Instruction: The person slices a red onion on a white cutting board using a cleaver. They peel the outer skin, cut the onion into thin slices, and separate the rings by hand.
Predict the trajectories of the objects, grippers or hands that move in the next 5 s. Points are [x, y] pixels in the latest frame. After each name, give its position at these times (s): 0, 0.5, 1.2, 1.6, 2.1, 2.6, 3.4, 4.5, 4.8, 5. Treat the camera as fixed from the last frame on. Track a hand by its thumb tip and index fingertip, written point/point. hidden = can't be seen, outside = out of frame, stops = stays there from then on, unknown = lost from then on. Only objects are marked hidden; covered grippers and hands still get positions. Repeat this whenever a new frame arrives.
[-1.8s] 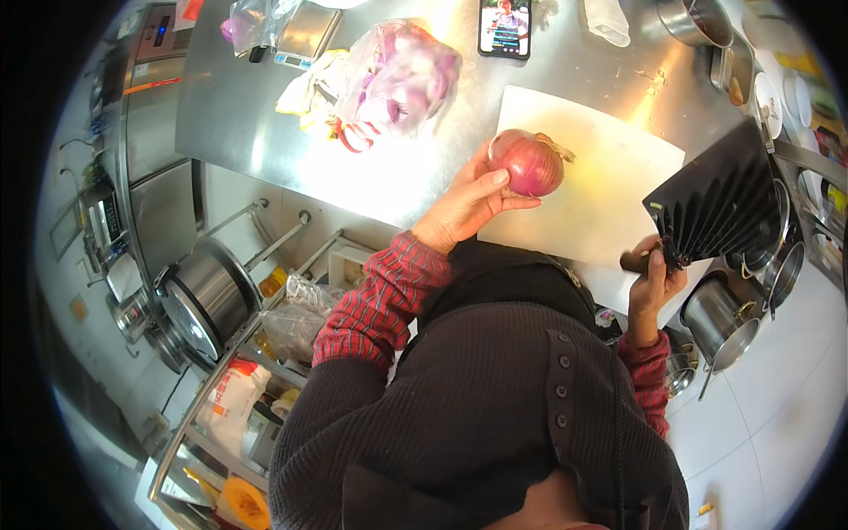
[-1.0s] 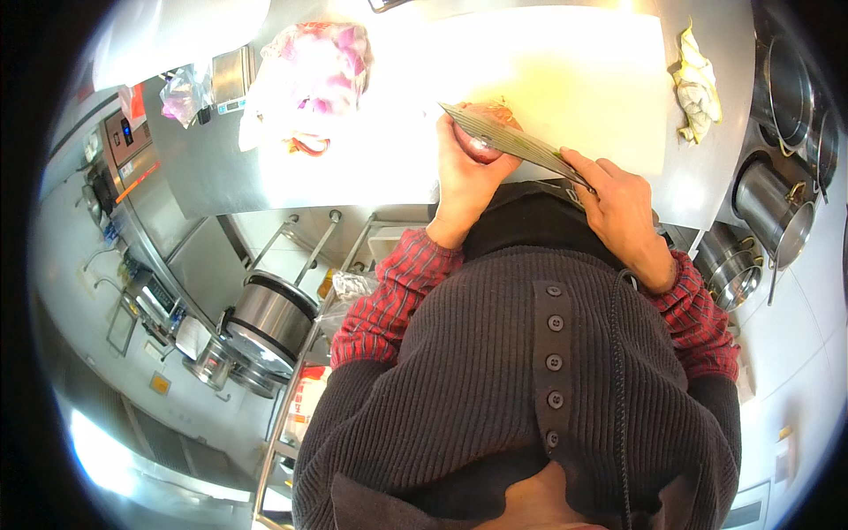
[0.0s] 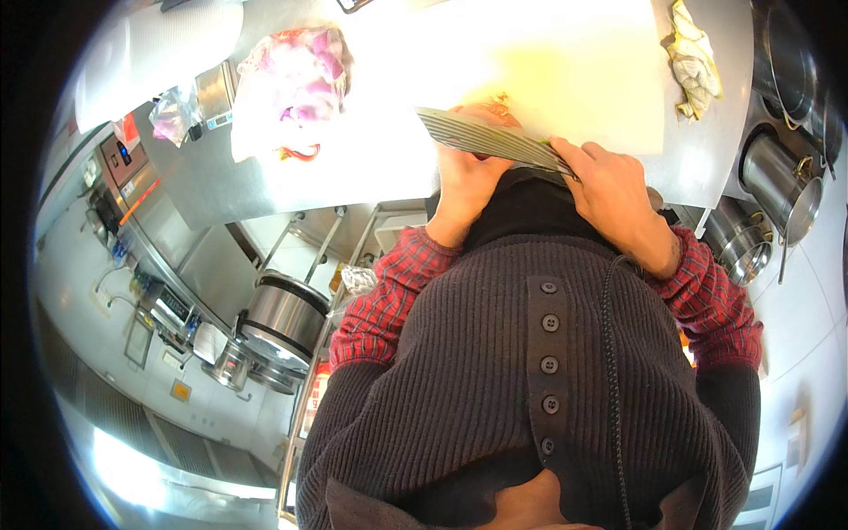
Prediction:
red onion: [485, 122] [486, 131] [487, 122] [483, 123] [480, 140] [478, 123] [492, 135] stops
black striped cleaver: [494, 140] [515, 134] [494, 110] [532, 118] [529, 110] [565, 76] [509, 138] [510, 147] [503, 140] [501, 140]
onion stem-end slice: hidden hidden hidden [506, 94] [501, 93] [543, 51] [534, 42] stops
left hand: [518, 149]/[502, 129] [520, 148]/[481, 117] [524, 136]/[467, 103] [515, 144]/[463, 100] [484, 168]/[460, 99] [505, 144]/[456, 85] [514, 147]/[459, 103] [525, 164]/[493, 124] [515, 157]/[492, 122] [517, 161]/[498, 128]
right hand: [568, 175]/[555, 141] [576, 174]/[572, 152] [545, 139]/[548, 133] [572, 149]/[580, 154] [568, 145]/[580, 151] [597, 117]/[608, 129] [575, 177]/[575, 154] [577, 181]/[582, 172] [569, 171]/[576, 165] [569, 174]/[572, 161]

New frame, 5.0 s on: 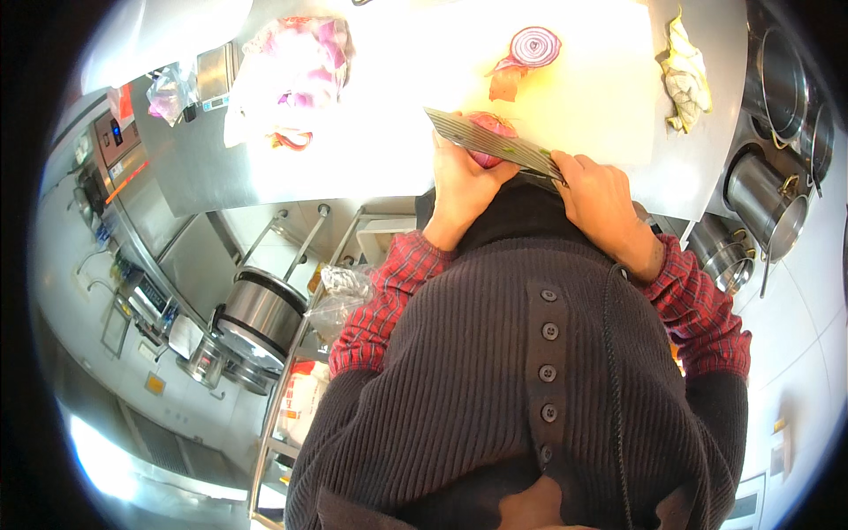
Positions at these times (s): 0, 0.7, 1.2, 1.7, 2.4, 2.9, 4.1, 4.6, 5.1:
red onion: [488, 139] [490, 134] [490, 131] [489, 128] [436, 135] [477, 134] [492, 154] [477, 135] [469, 143]
black striped cleaver: [494, 142] [513, 137] [531, 140] [481, 114] [534, 108] [597, 53] [621, 124] stops
papery onion skin scraps: [505, 83] [505, 83] [505, 83] [505, 83] hidden hidden [541, 102] [533, 90] [540, 77]
left hand: [508, 164]/[492, 130] [516, 152]/[472, 119] [512, 148]/[466, 110] [513, 145]/[462, 104] [479, 177]/[402, 96] [512, 183]/[449, 89] [478, 169]/[477, 101] [464, 145]/[459, 82] [437, 135]/[463, 101]
right hand: [558, 178]/[563, 166] [576, 178]/[580, 168] [583, 177]/[592, 179] [529, 133]/[543, 138] [568, 135]/[579, 145] [613, 100]/[638, 73] [545, 103]/[547, 117] [533, 103]/[527, 87] [548, 84]/[544, 83]

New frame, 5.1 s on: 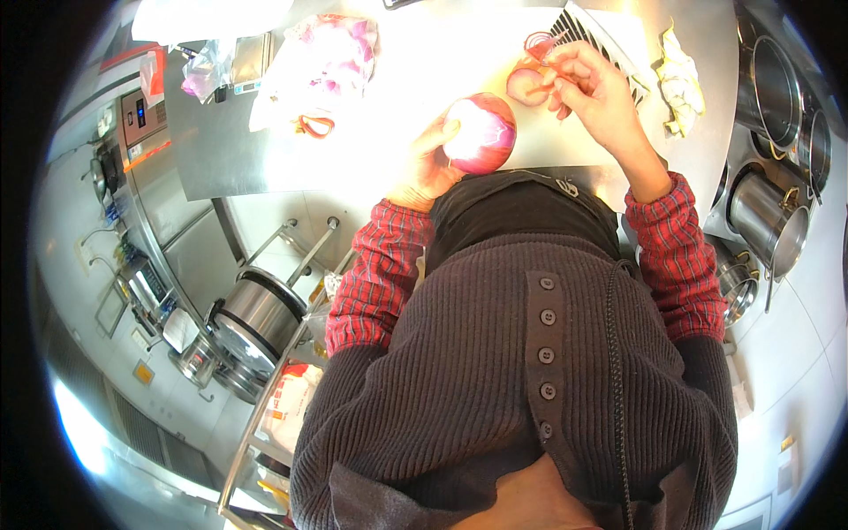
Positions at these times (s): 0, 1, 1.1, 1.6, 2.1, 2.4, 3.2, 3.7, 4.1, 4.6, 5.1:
red onion: [480, 132] [489, 139] [490, 139] [491, 137] [496, 163] [482, 175] [473, 123] [473, 125] [476, 135] [486, 147] [487, 139]
papery onion skin scraps: [545, 77] hidden hidden hidden [526, 125] [533, 86] [531, 147] [530, 145] [531, 128] [539, 96] [550, 108]
left hand: [451, 120]/[476, 98] [491, 137]/[490, 101] [488, 139]/[492, 101] [480, 137]/[488, 98] [479, 166]/[510, 120] [463, 181]/[503, 127] [456, 124]/[462, 88] [463, 128]/[469, 90] [460, 138]/[469, 99] [467, 140]/[483, 96] [471, 134]/[493, 104]
right hand: [551, 80]/[548, 79] [529, 124]/[536, 126] [531, 126]/[540, 132] [514, 119]/[531, 122] [534, 107]/[550, 119] [551, 60]/[558, 69] [508, 129]/[503, 113] [512, 129]/[523, 128] [534, 112]/[538, 114] [555, 82]/[545, 76] [568, 86]/[553, 86]

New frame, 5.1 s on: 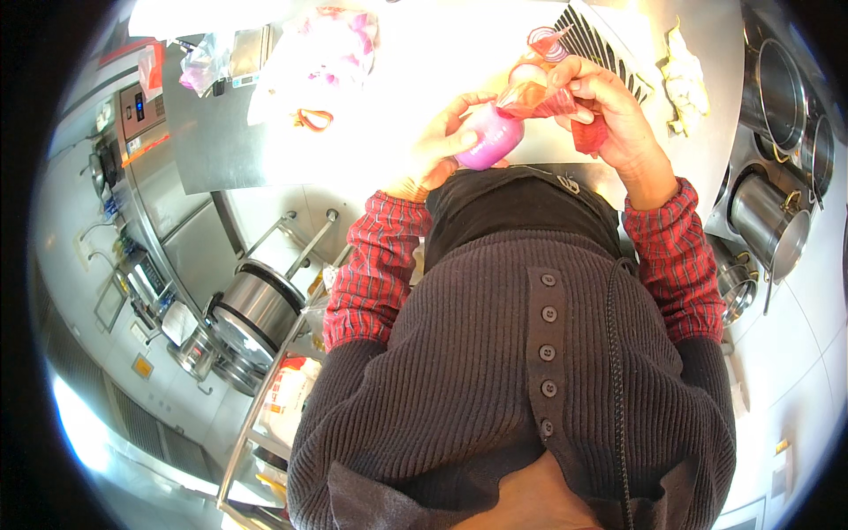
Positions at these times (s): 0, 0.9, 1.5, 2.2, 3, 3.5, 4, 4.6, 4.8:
red onion: [488, 135] [489, 146] [490, 132] [484, 123] [480, 133] [483, 111] [478, 113] [479, 120] [481, 124]
papery onion skin scraps: [553, 105] [549, 130] [551, 141] [547, 122] [553, 126] [550, 127] [579, 108] [543, 114] [532, 121]
left hand: [472, 130]/[494, 100] [482, 158]/[502, 105] [474, 130]/[489, 90] [503, 151]/[479, 82] [480, 163]/[479, 87] [475, 124]/[465, 78] [452, 126]/[469, 86] [485, 139]/[469, 89] [497, 146]/[473, 92]
right hand: [571, 83]/[557, 82] [538, 87]/[539, 102] [531, 119]/[525, 124] [521, 135]/[533, 119] [532, 127]/[544, 127] [512, 130]/[531, 132] [578, 96]/[580, 104] [515, 124]/[515, 92] [519, 127]/[516, 104]

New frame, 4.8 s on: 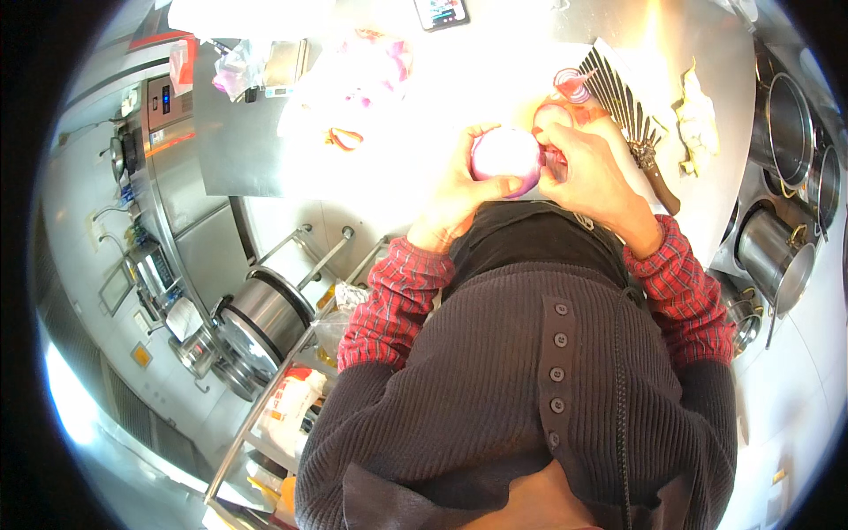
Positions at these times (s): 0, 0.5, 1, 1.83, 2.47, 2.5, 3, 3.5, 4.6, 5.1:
red onion: [506, 160] [507, 159] [502, 157] [473, 138] [489, 131] [488, 131] [479, 103] [496, 105] stops
papery onion skin scraps: [554, 160] [559, 147] [560, 140] [587, 157] [561, 156] [561, 157] [578, 164] [609, 143] [631, 202] [647, 253]
left hand: [520, 182]/[500, 128] [515, 184]/[495, 126] [493, 184]/[491, 117] [465, 165]/[456, 103] [442, 118]/[509, 131] [443, 118]/[508, 131] [486, 109]/[456, 87] [513, 121]/[493, 70] [629, 209]/[636, 185] [642, 255]/[656, 239]
right hand: [542, 165]/[540, 143] [548, 153]/[544, 140] [562, 130]/[564, 134] [582, 150]/[581, 142] [546, 132]/[554, 135] [548, 131]/[555, 133] [573, 174]/[584, 145] [606, 144]/[609, 145] [648, 185]/[632, 181] [667, 253]/[652, 246]

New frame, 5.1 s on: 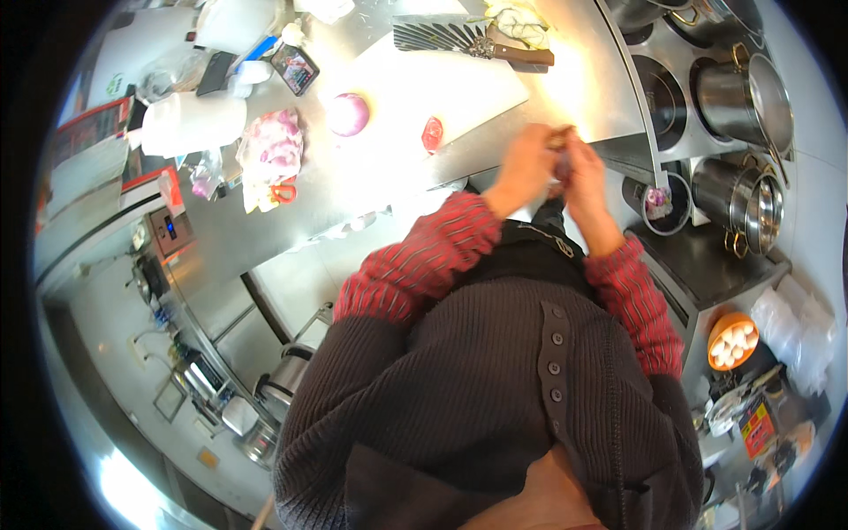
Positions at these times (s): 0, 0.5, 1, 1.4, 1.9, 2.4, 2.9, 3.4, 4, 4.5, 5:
red onion: [348, 114] [348, 114] [348, 114] [348, 114] [348, 114] [348, 114] [348, 114] [348, 114] [359, 109] [410, 82] [401, 85]
black striped cleaver: [453, 37] [453, 37] [453, 37] [453, 37] [453, 37] [453, 37] [453, 37] [446, 32] [452, 50] [437, 50] [393, 77]
papery onion skin scraps: [560, 152] [434, 119] [643, 181] [700, 229] [688, 210] [688, 210] hidden hidden hidden hidden hidden
left hand: [550, 155]/[554, 132] [427, 126]/[423, 118] [637, 176]/[644, 164] [710, 236]/[709, 213] [678, 215]/[676, 203] [621, 203]/[621, 193] [568, 211]/[569, 198] [386, 209]/[359, 192] [389, 121]/[340, 89] [442, 102]/[389, 57] [318, 65]/[308, 57]
right hand: [569, 134]/[556, 142] [446, 111]/[445, 111] [665, 179]/[656, 174] [723, 236]/[702, 228] [704, 234]/[706, 237] [731, 236]/[715, 216] [658, 175]/[659, 151] [509, 57]/[484, 30] [495, 70]/[511, 78] [484, 71]/[496, 71] [454, 82]/[465, 80]

